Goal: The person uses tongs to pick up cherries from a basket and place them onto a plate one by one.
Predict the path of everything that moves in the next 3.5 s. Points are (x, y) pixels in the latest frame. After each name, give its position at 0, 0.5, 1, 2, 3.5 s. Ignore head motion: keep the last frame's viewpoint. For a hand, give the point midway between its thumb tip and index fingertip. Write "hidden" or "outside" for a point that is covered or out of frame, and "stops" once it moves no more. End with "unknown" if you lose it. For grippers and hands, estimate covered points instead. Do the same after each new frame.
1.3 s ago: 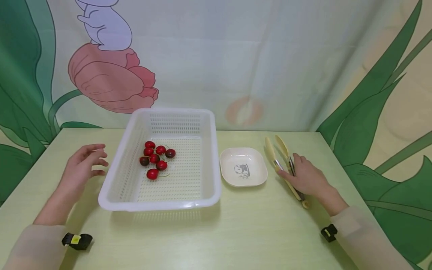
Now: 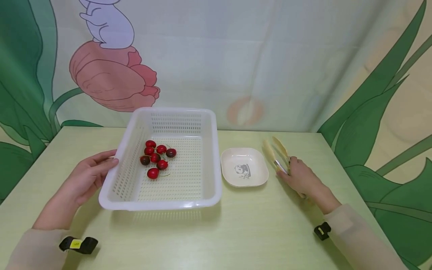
cream-tipped metal tongs: (286, 168) (283, 164) (283, 155) (267, 137) (228, 136)
right hand: (272, 164) (272, 160) (272, 154) (257, 140) (224, 139)

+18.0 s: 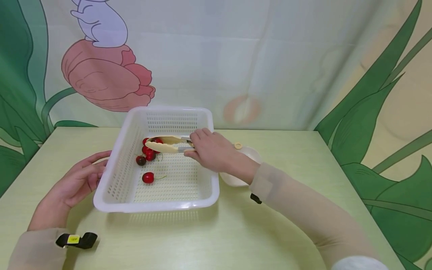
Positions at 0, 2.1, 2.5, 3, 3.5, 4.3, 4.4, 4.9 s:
cream-tipped metal tongs: (188, 145) (256, 142) (257, 150) (258, 157) (258, 157) (255, 146) (253, 143) (239, 139)
dark red cherry: (155, 140) (229, 129) (233, 139) (234, 149) (228, 171) stops
right hand: (190, 147) (246, 146) (248, 152) (248, 158) (248, 157) (246, 147) (245, 144) (233, 142)

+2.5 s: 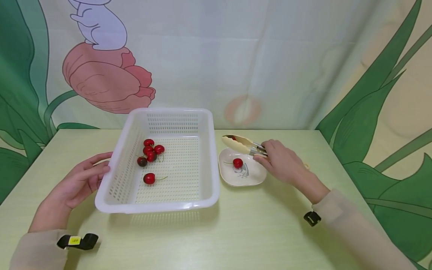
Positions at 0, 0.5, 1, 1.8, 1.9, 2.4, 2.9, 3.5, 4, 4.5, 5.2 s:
cream-tipped metal tongs: (258, 150) (259, 157) (259, 157) (256, 145) (253, 143) (240, 139) (210, 145) (183, 159) (176, 167) stops
dark red cherry: (233, 139) (234, 149) (229, 171) stops
right hand: (249, 152) (249, 158) (249, 157) (247, 147) (245, 144) (234, 142) (209, 147) (185, 160) (179, 168) stops

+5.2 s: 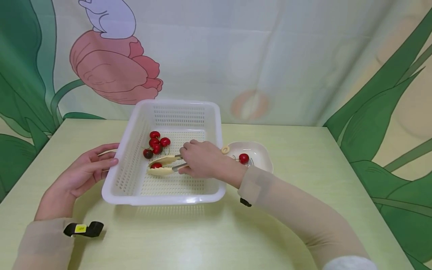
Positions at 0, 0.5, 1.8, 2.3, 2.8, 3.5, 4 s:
cream-tipped metal tongs: (180, 162) (180, 159) (209, 133) (236, 128) (259, 131) (266, 147) (264, 155)
red cherry: (156, 167) (155, 161) (178, 124) (205, 115) (231, 116) (240, 135) (238, 144)
right hand: (182, 162) (184, 159) (208, 137) (229, 132) (249, 135) (255, 150) (253, 156)

